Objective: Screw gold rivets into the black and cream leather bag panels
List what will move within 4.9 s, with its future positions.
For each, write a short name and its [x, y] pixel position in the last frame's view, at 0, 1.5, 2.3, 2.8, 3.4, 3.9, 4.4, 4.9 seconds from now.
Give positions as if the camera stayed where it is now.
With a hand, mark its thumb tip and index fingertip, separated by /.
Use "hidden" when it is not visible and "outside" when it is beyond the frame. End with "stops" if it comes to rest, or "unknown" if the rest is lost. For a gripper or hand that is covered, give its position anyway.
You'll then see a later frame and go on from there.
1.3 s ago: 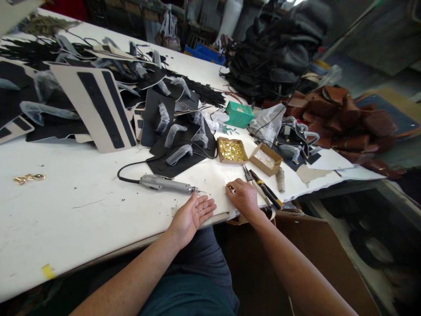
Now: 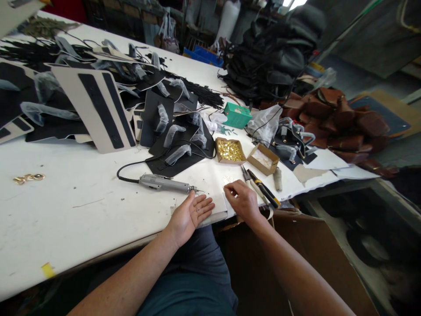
right hand: [227, 189]/[225, 192] [204, 209]/[200, 208] [230, 182]/[229, 185] [228, 184]/[227, 186] [234, 181]/[231, 181] [264, 156]/[264, 156] unknown

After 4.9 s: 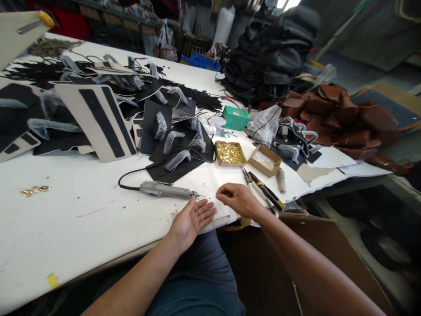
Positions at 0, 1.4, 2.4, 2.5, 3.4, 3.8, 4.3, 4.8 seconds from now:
left hand: [194, 197]/[208, 201] [195, 199]/[208, 202] [208, 203]/[210, 207] stops
right hand: [219, 194]/[219, 197] [232, 182]/[232, 184] [209, 208]/[210, 210] [210, 208]/[210, 209] [232, 184]/[230, 186] [229, 186]/[229, 188] [231, 184]/[229, 186] [207, 208]/[203, 208]

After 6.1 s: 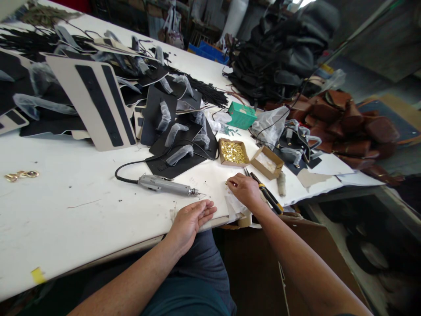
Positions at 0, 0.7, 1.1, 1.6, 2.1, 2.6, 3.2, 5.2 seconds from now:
left hand: [204, 202]/[210, 203] [197, 197]/[208, 202] [191, 194]/[205, 199] [193, 194]/[207, 199] [194, 195]/[208, 199] [194, 195]/[208, 199] [194, 195]/[208, 200] [69, 284]/[79, 284]
right hand: [230, 181]/[229, 184] [235, 180]/[232, 180] [206, 213]/[204, 215] [223, 192]/[222, 195] [230, 183]/[229, 185] [230, 184]/[229, 186] [229, 187]/[227, 190] unknown

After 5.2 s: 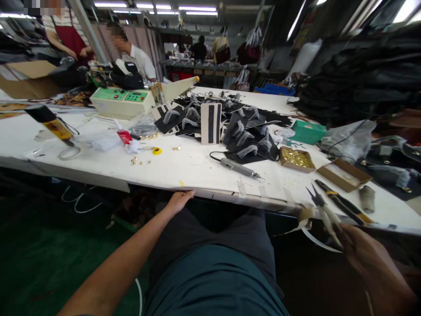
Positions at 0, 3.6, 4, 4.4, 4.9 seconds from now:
black and cream leather bag panel: [211, 123] [213, 124] [195, 160] [177, 201] [157, 203]

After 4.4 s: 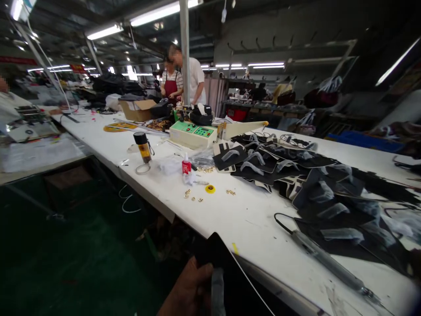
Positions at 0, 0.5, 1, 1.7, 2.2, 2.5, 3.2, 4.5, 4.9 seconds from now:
black and cream leather bag panel: [227, 281] [196, 259] [195, 254] [218, 264] [251, 280] [254, 280] [266, 277] [284, 291] [283, 303]
gold oval clasp fitting: [201, 200] [201, 200] [203, 199] [230, 242] [254, 263] [259, 268] [259, 258] hidden hidden
left hand: [213, 262]/[220, 248] [183, 235]/[186, 232] [188, 236]/[189, 235] [217, 248]/[213, 242] [248, 270]/[243, 259] [253, 276]/[251, 272] [268, 291]/[264, 260] [285, 249]/[271, 232] [285, 252]/[272, 232]

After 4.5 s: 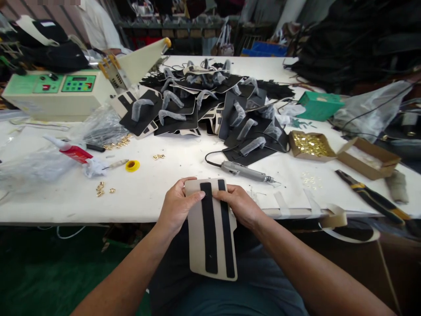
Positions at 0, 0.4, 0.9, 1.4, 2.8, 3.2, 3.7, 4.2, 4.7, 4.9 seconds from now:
black and cream leather bag panel: [210, 228] [211, 239] [213, 240] [216, 238] [211, 238] [216, 232] [215, 239] [220, 239] stops
left hand: [205, 192]/[196, 180] [207, 194]/[198, 179] [213, 198]/[207, 186] [212, 199]/[207, 187] [214, 202]/[216, 195] stops
right hand: [212, 194]/[210, 196] [213, 197]/[212, 199] [220, 202]/[221, 201] [220, 202]/[222, 203] [218, 198]/[218, 195] [245, 196]/[243, 190] [319, 191]/[318, 190] [315, 187]/[315, 189] [313, 186]/[313, 187] [254, 195]/[255, 198]

